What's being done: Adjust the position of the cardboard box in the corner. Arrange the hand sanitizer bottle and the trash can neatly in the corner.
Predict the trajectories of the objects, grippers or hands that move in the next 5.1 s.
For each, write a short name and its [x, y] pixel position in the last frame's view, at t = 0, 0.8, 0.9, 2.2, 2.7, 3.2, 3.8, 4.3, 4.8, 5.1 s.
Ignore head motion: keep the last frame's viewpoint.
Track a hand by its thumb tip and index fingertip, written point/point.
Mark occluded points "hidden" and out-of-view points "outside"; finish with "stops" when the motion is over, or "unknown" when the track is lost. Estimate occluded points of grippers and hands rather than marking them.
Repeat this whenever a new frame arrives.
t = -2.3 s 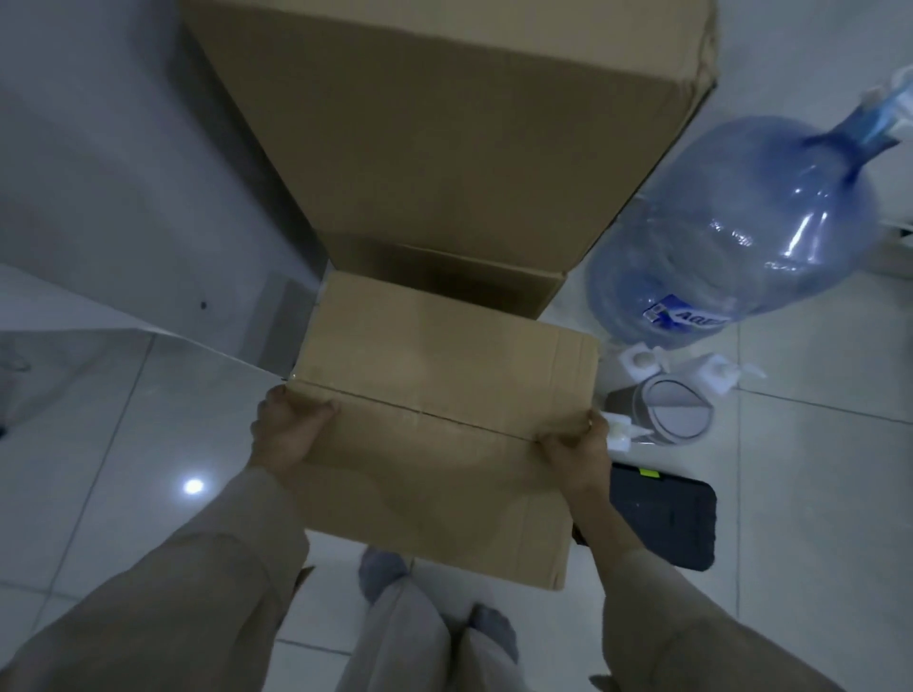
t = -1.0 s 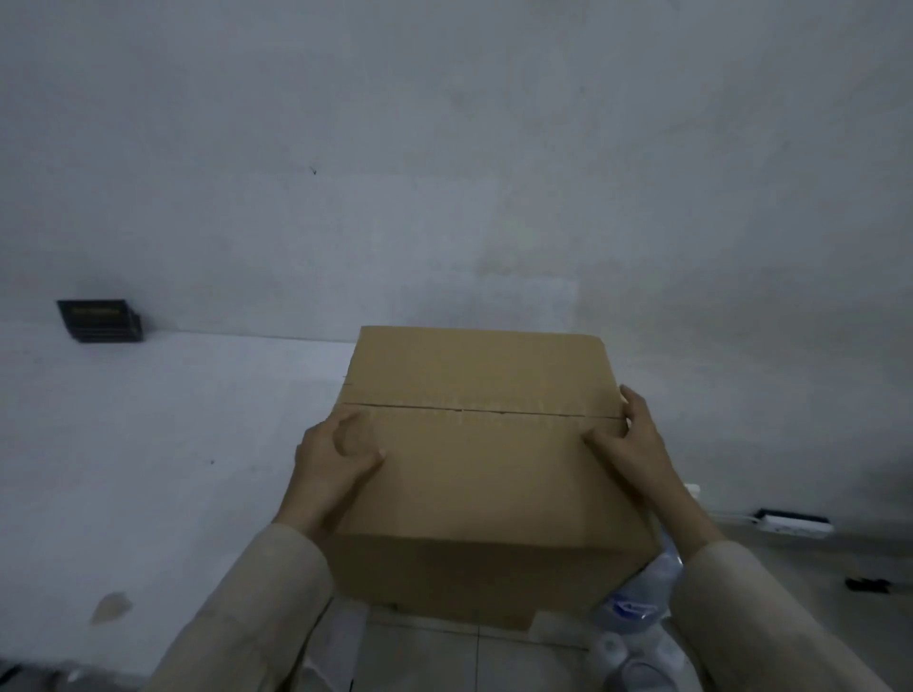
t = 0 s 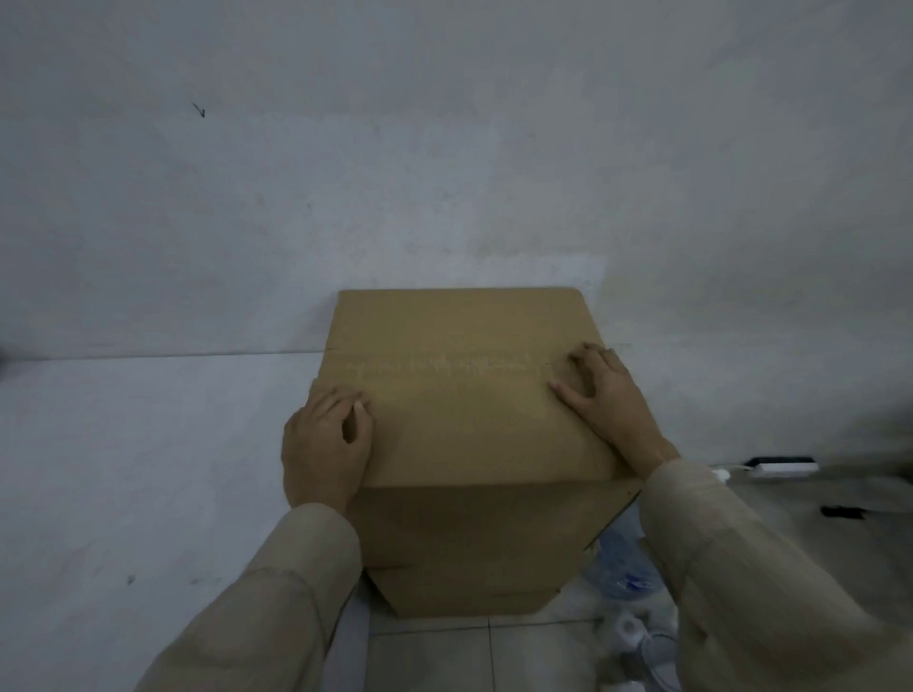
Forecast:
brown cardboard box: [471, 414] [491, 427] [492, 427] [508, 425] hidden hidden hidden hidden hidden hidden
white pump bottle with amber liquid: outside outside outside outside outside outside outside [519, 679] outside outside
white pump bottle: [621, 634] [621, 634] [621, 634] [621, 634] [621, 634] [621, 634] [621, 634] [563, 655] [428, 653] [391, 643]
left hand: [363, 406]/[365, 400] [468, 514]/[445, 409] [472, 509]/[447, 407] [610, 608]/[626, 562] outside/[646, 676] outside/[628, 686] outside/[583, 668] [523, 663]/[504, 642] [408, 688]/[389, 688] [393, 674]/[370, 675]
right hand: [551, 386]/[570, 359] [620, 493]/[622, 422] [627, 488]/[629, 422] [789, 662]/[760, 619] outside outside/[619, 679] [629, 649]/[646, 621] [558, 657]/[560, 619] [420, 659]/[418, 623] [390, 652]/[387, 616]

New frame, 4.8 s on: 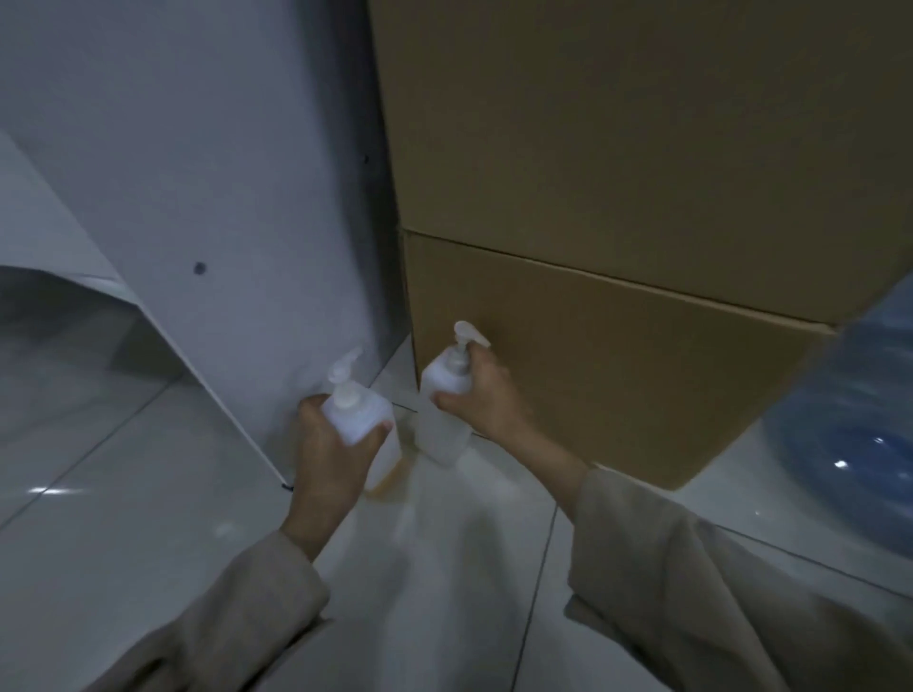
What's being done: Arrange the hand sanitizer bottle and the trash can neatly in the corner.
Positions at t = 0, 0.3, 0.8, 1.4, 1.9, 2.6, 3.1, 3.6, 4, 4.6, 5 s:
white pump bottle with amber liquid: [364, 432] [354, 408] [351, 386] [347, 382] [359, 370] [364, 366] stops
white pump bottle: [447, 402] [389, 361] [377, 332] [388, 325] stops
white pump bottle: outside outside outside outside outside outside outside outside outside [425, 427] [330, 402]
left hand: [385, 421]/[355, 410] [371, 397]/[335, 382] [366, 399]/[322, 357] [384, 405]/[325, 388] [375, 407]/[370, 409] [754, 490]/[791, 509] [850, 535]/[901, 564] [868, 520]/outside outside [444, 436]/[392, 402] [357, 413]/[288, 388]
right hand: [428, 396]/[448, 348] [381, 369]/[400, 323] [389, 381]/[384, 336] [384, 443]/[380, 399] [379, 453]/[371, 412] outside/[867, 565] outside outside outside [442, 470]/[471, 405] [384, 419]/[404, 388]

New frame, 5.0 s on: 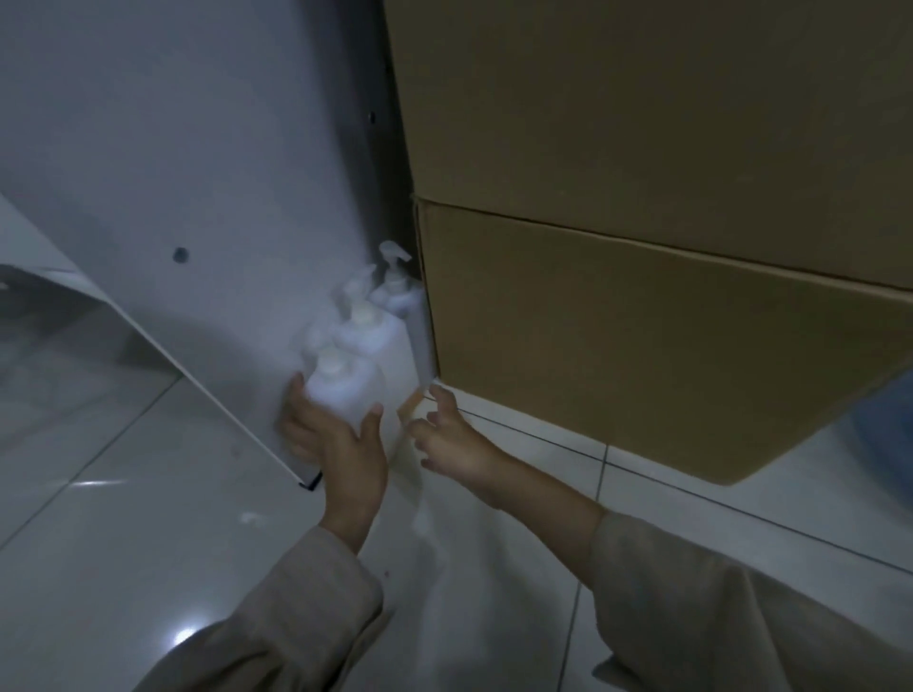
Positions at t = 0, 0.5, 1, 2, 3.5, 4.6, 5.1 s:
small gray swing-lid trash can: hidden hidden hidden outside [447, 416] hidden hidden
left hand: [376, 408]/[301, 383] [368, 423]/[320, 407] [465, 463]/[471, 456] outside [437, 431]/[400, 383] outside outside
right hand: [406, 416]/[427, 379] [395, 378]/[422, 331] [471, 428]/[462, 394] outside [489, 413]/[492, 392] outside outside

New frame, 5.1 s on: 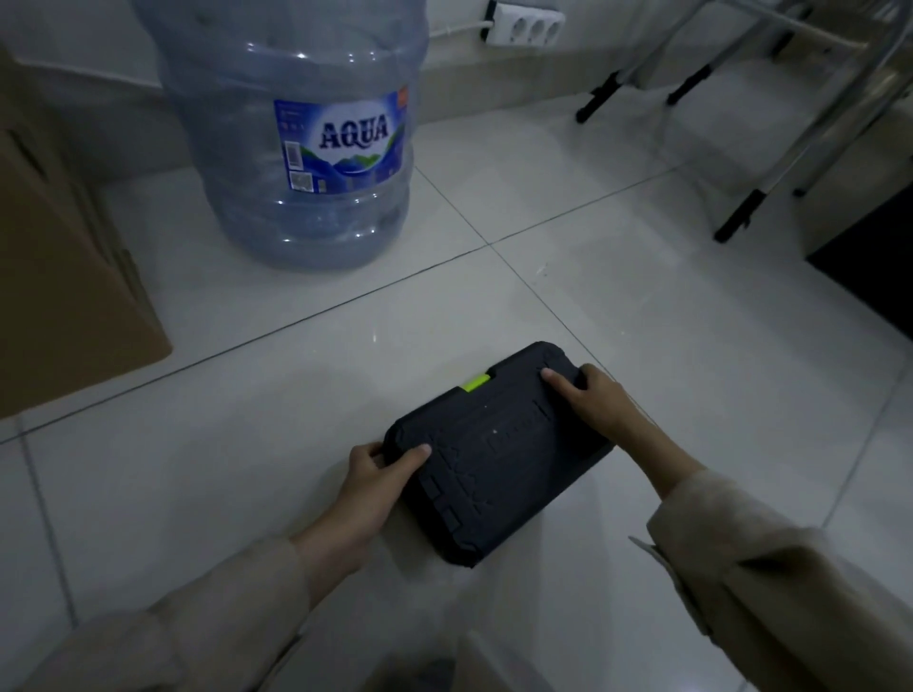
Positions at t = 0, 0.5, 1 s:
black tool case with green latch: [496, 449] [349, 428] outside
left hand: [425, 446]/[393, 445] [254, 401]/[230, 417] outside
right hand: [541, 368]/[566, 392] [413, 358]/[434, 354] [102, 513]/[121, 379]

